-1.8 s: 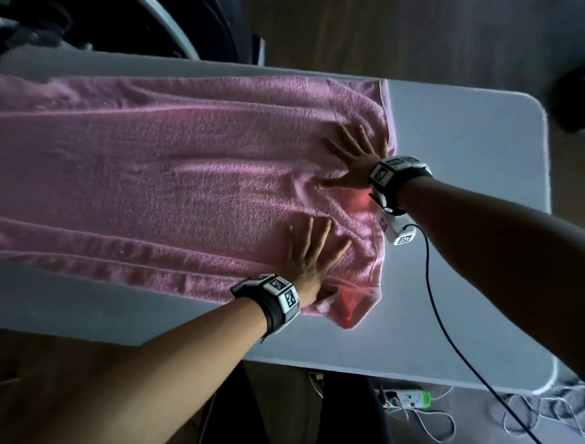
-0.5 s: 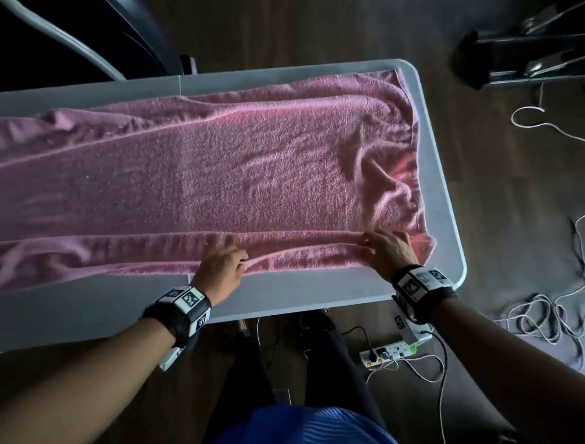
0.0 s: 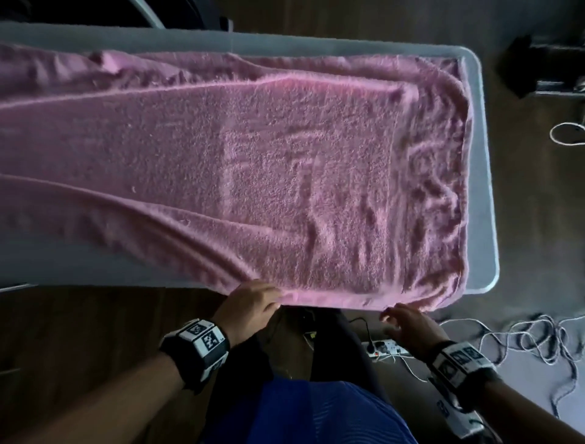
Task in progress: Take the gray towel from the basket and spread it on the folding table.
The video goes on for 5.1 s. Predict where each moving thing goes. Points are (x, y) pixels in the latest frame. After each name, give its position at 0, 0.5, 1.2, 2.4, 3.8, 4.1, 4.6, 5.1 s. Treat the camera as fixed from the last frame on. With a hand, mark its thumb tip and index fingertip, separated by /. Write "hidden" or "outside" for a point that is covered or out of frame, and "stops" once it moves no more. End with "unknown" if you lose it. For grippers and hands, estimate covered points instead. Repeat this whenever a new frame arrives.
pink towel: (238, 169) (176, 170) (122, 153) hidden hidden hidden hidden hidden
left hand: (275, 306)/(282, 299) (60, 277)/(69, 272) outside unknown
right hand: (384, 330)/(376, 323) (144, 278)/(142, 273) (109, 250)/(108, 244) unknown

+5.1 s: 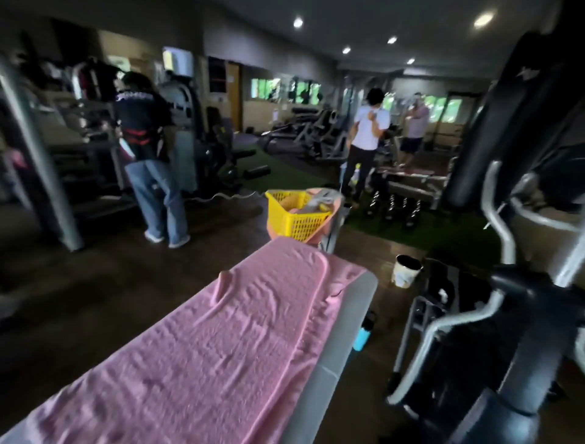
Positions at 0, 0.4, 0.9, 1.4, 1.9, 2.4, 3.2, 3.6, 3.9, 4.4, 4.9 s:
pink towel: (215, 357) (215, 357) (215, 357) (243, 442) (247, 436) (309, 341) (344, 286) (359, 260) (366, 241) hidden hidden

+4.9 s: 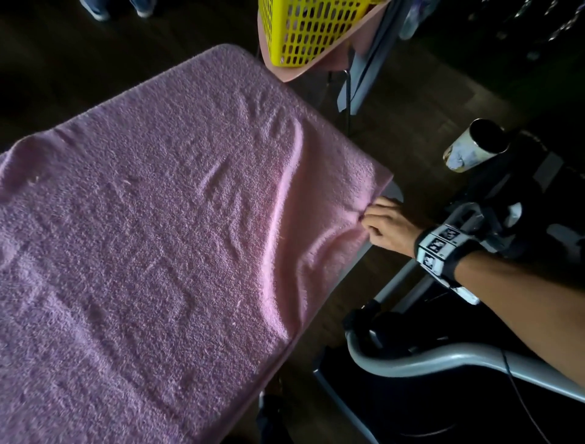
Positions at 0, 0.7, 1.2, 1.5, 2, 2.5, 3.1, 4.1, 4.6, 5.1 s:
pink towel: hidden hidden hidden hidden hidden (114, 297) (114, 297) (114, 297) (120, 311) (125, 313)

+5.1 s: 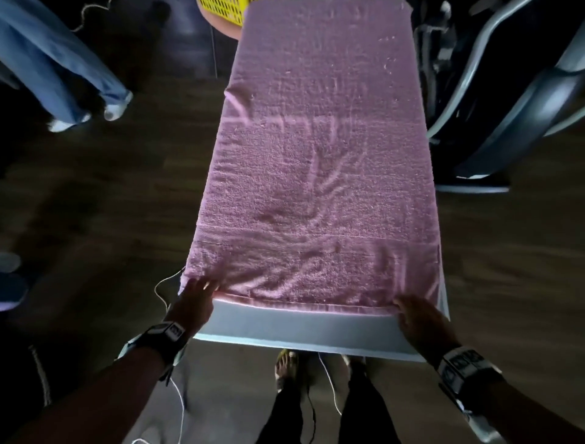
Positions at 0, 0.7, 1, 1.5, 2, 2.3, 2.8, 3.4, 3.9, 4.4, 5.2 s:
pink towel: (320, 165) (320, 171) (320, 171) (319, 177) (321, 172) (320, 169) (321, 176) (320, 173) (321, 173) (321, 171) (321, 166)
left hand: (205, 306)/(217, 290) (189, 313)/(200, 305) (186, 310)/(196, 304) (200, 307)/(200, 286) (204, 313)/(198, 298) (187, 308)/(192, 299) (187, 310)/(182, 292) (204, 315)/(206, 318) (210, 330)/(206, 313) (208, 318)/(211, 313) (206, 295)/(207, 285)
right hand: (402, 324)/(395, 305) (426, 327)/(422, 326) (433, 326)/(429, 325) (433, 324)/(435, 312) (417, 328)/(410, 316) (434, 322)/(427, 318) (437, 322)/(432, 315) (425, 333)/(417, 332) (432, 344)/(421, 328) (420, 327)/(413, 326) (418, 309)/(412, 304)

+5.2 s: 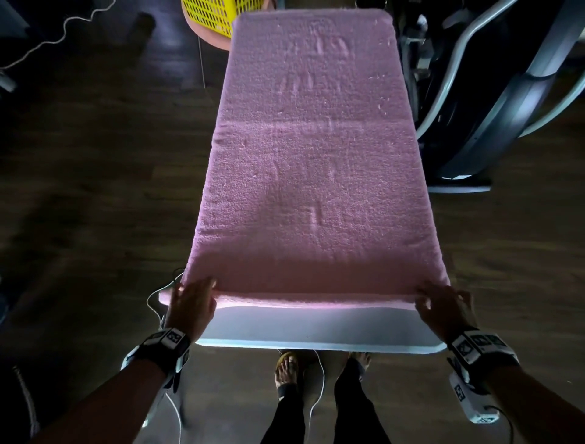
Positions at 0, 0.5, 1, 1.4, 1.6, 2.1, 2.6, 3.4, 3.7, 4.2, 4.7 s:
pink towel: (315, 169) (314, 166) (315, 182) (315, 177) (314, 178) (314, 175) (313, 178) (314, 179) (313, 179) (314, 182) (314, 191)
left hand: (210, 297)/(211, 288) (206, 308)/(216, 293) (206, 327)/(207, 314) (211, 326)/(218, 310) (212, 313)/(215, 297) (217, 309)/(217, 297) (215, 303)/(217, 299) (216, 318)/(217, 313) (223, 305)/(221, 298) (228, 326)/(226, 303) (219, 338)/(227, 314)
right hand: (421, 300)/(414, 297) (420, 311)/(414, 296) (427, 327)/(419, 320) (418, 336)/(413, 321) (420, 316)/(415, 309) (415, 311)/(409, 302) (418, 317)/(412, 304) (409, 335)/(407, 318) (401, 317)/(404, 300) (402, 338)/(404, 309) (410, 348)/(404, 320)

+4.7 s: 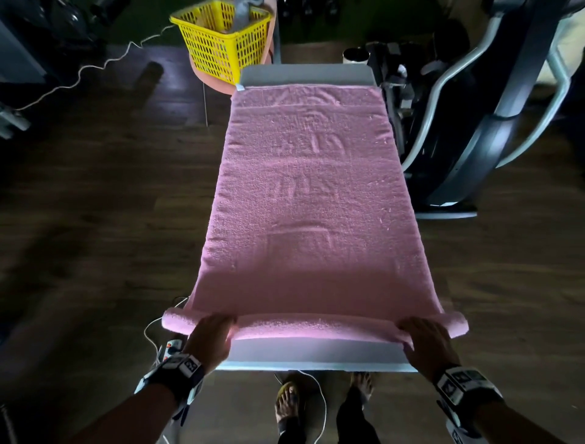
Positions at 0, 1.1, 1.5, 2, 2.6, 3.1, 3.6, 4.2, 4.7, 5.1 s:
pink towel: (313, 218) (312, 220) (313, 229) (311, 227) (311, 228) (311, 231) (313, 240) (313, 232) (313, 250) (314, 243)
left hand: (225, 360)/(232, 335) (237, 318)/(236, 308) (237, 336)/(229, 330) (234, 331)/(226, 323) (239, 324)/(234, 314) (243, 323)/(240, 317) (233, 342)/(236, 336) (228, 344)/(247, 318) (225, 370)/(242, 354) (234, 335)/(246, 318)
right hand: (408, 365)/(401, 338) (398, 316)/(391, 305) (396, 333)/(394, 323) (389, 315)/(388, 306) (385, 321)/(382, 304) (386, 323)/(380, 308) (400, 341)/(386, 330) (394, 348)/(385, 324) (405, 371)/(393, 358) (398, 338)/(396, 327)

